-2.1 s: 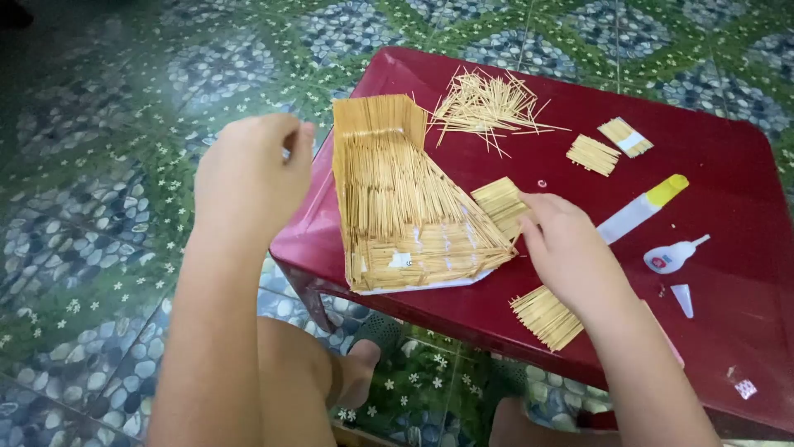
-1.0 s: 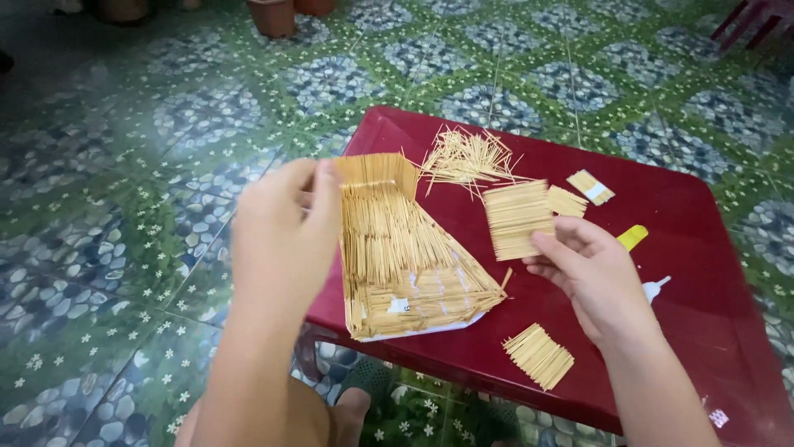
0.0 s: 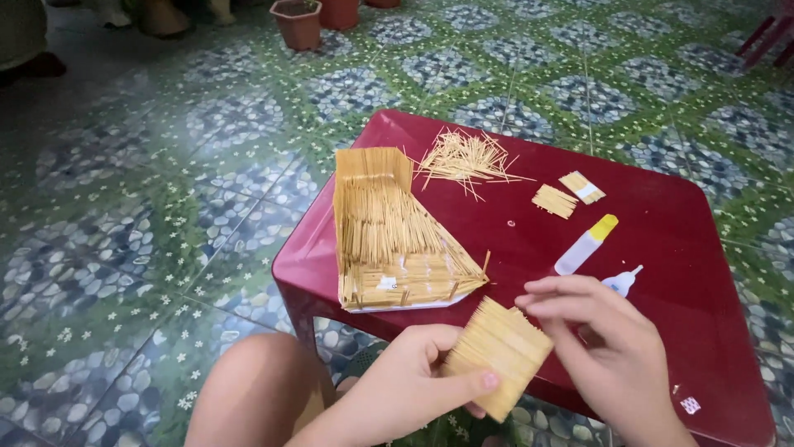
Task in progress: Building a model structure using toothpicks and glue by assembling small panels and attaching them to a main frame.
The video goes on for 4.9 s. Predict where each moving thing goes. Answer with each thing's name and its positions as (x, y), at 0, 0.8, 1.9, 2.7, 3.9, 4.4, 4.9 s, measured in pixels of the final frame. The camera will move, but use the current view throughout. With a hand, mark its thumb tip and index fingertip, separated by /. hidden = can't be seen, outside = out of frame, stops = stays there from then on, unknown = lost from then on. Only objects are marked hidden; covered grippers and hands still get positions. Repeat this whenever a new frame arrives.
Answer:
large rectangular toothpick panel: (499, 356) (472, 335) (463, 327) (465, 331) (476, 329) stops
left hand: (489, 382)/(497, 370) (450, 348)/(458, 327) (449, 338)/(455, 326) (455, 346)/(459, 330) (443, 321)/(463, 319) (445, 323)/(464, 321) (451, 332)/(463, 314)
right hand: (542, 321)/(529, 316) (497, 356)/(490, 328) (481, 348)/(471, 322) (480, 349)/(472, 332) (519, 335)/(497, 316) (499, 334)/(497, 293) (502, 324)/(488, 319)

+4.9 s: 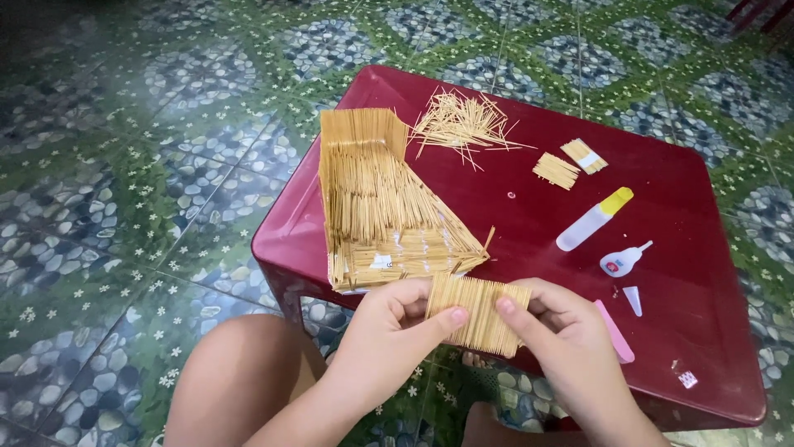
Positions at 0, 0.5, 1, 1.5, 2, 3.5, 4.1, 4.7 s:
large rectangular toothpick panel: (478, 314) (469, 320) (480, 324) (477, 319) (570, 261) (547, 258) (544, 258) (555, 258)
left hand: (456, 320)/(467, 299) (462, 329)/(471, 312) (474, 338)/(472, 328) (474, 336)/(470, 306) (467, 324)/(460, 290) (471, 323)/(483, 313) (468, 323)/(483, 317) (466, 324)/(478, 318)
right hand: (506, 307)/(490, 301) (491, 319)/(483, 308) (485, 338)/(485, 331) (486, 334)/(485, 309) (567, 265)/(576, 249) (563, 266)/(545, 233) (563, 267)/(542, 232) (570, 270)/(564, 243)

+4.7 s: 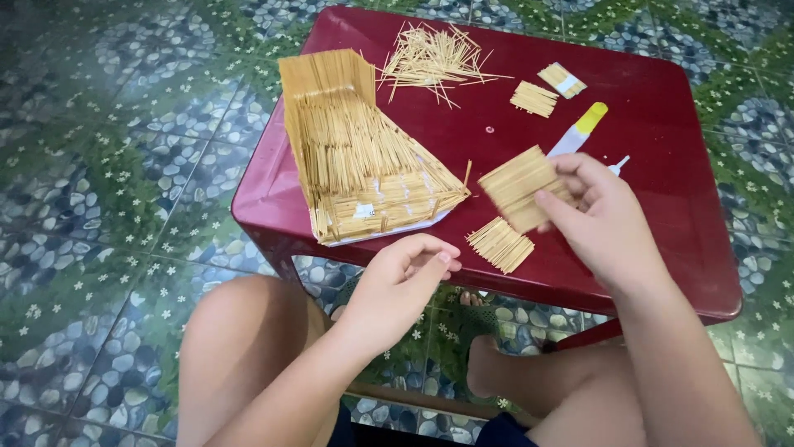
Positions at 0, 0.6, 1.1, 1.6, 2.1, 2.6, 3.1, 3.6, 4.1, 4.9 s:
large rectangular toothpick panel: (526, 189) (467, 262) (458, 284) (471, 296) (469, 293) (467, 289) (496, 274) (454, 279) (468, 277) (478, 284)
left hand: (444, 263)/(456, 257) (450, 271)/(454, 257) (437, 250)/(457, 257) (445, 266)/(450, 284) (447, 266)/(447, 277) (435, 258)/(443, 269) (437, 287)/(468, 242) (398, 242)/(466, 236) (450, 264)/(467, 252) (475, 296)/(476, 292)
right hand: (541, 198)/(534, 173) (476, 279)/(467, 247) (483, 255)/(456, 295) (508, 261)/(469, 274) (503, 263)/(474, 274) (452, 286)/(459, 270) (483, 273)/(499, 271) (438, 328)/(445, 266) (495, 282)/(491, 254) (497, 300)/(487, 279)

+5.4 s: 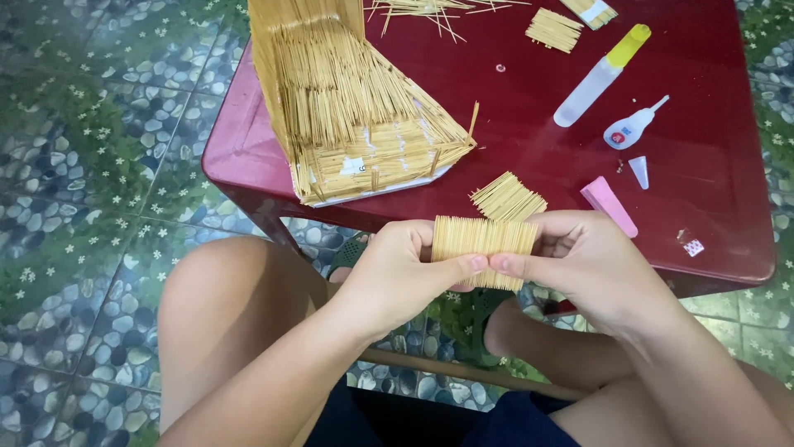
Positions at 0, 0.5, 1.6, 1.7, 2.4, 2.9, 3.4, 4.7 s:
large rectangular toothpick panel: (484, 252) (480, 246) (474, 242) (473, 241) (461, 208) (451, 207) (469, 224) (470, 226)
pink sanding block: (610, 206) (610, 206) (610, 206) (610, 206) (610, 206) (609, 205) (513, 207) (514, 208)
left hand: (476, 266)/(479, 260) (471, 264)/(476, 251) (471, 261)/(476, 250) (471, 257)/(476, 243) (451, 213)/(471, 206) (450, 215)/(461, 196) (466, 237)/(476, 209) (469, 240)/(484, 209)
right hand: (507, 269)/(497, 247) (503, 262)/(489, 235) (500, 256)/(494, 247) (500, 256)/(492, 241) (489, 249)/(477, 238) (603, 206)/(601, 171) (509, 236)/(519, 191) (506, 222)/(519, 183)

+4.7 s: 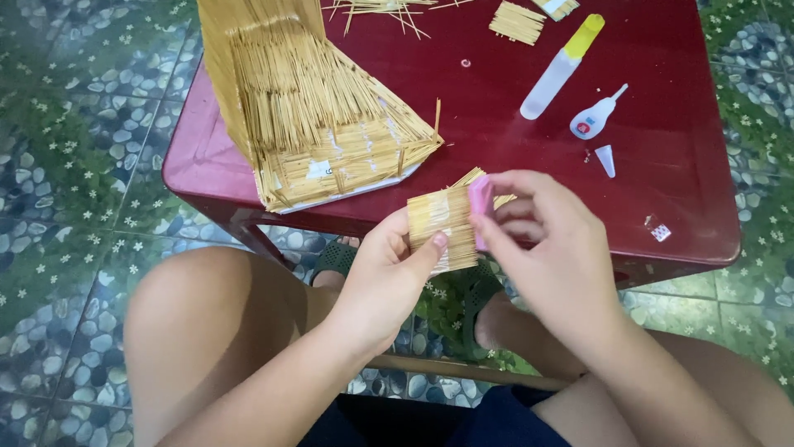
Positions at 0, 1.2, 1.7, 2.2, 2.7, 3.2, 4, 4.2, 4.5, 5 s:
large rectangular toothpick panel: (443, 230) (433, 225) (439, 228) (449, 231) (465, 238) (467, 235) (416, 202) (433, 216) (440, 221) (440, 221)
pink sanding block: (480, 211) (564, 194) hidden hidden hidden hidden (475, 203) (481, 204) (488, 210) (488, 207)
left hand: (442, 243)/(456, 211) (429, 233)/(442, 206) (433, 235)/(449, 206) (439, 237)/(456, 211) (457, 243)/(474, 223) (460, 244)/(476, 219) (406, 208)/(425, 187) (428, 219)/(452, 189) (433, 223)/(459, 197) (432, 225)/(453, 199)
right hand: (476, 224)/(486, 185) (569, 213)/(586, 139) unknown

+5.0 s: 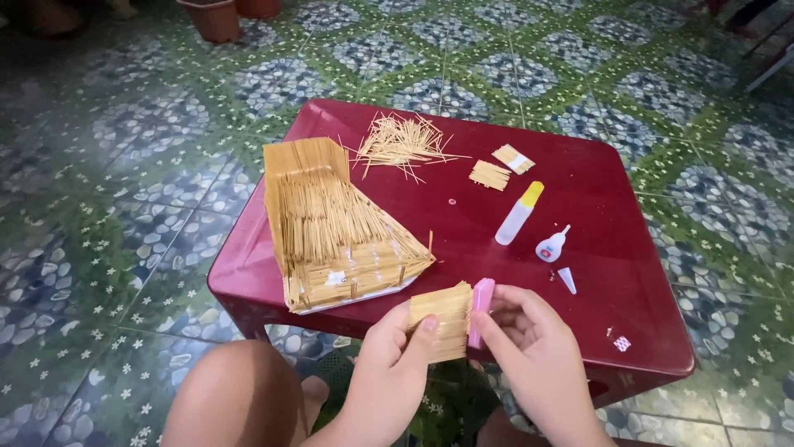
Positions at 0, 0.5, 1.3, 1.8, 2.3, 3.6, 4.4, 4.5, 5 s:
large rectangular toothpick panel: (439, 324) (441, 328) (440, 327) (442, 327) (441, 328) (439, 324) (468, 370) (456, 363) (450, 333)
pink sanding block: (479, 313) (476, 317) (488, 313) (483, 313) (481, 316) (486, 315) (529, 337) (532, 336) (534, 332)
left hand: (433, 327)/(450, 305) (438, 331)/(455, 304) (435, 331)/(452, 307) (434, 330)/(450, 305) (436, 329)/(455, 309) (429, 326)/(449, 306) (459, 366)/(462, 328) (452, 360)/(450, 315) (450, 343)/(451, 321)
right hand: (479, 327)/(481, 296) (475, 329)/(476, 297) (491, 326)/(494, 286) (484, 325)/(487, 294) (483, 331)/(484, 296) (487, 332)/(483, 304) (486, 348)/(478, 336) (486, 348)/(481, 341) (485, 339)/(481, 326)

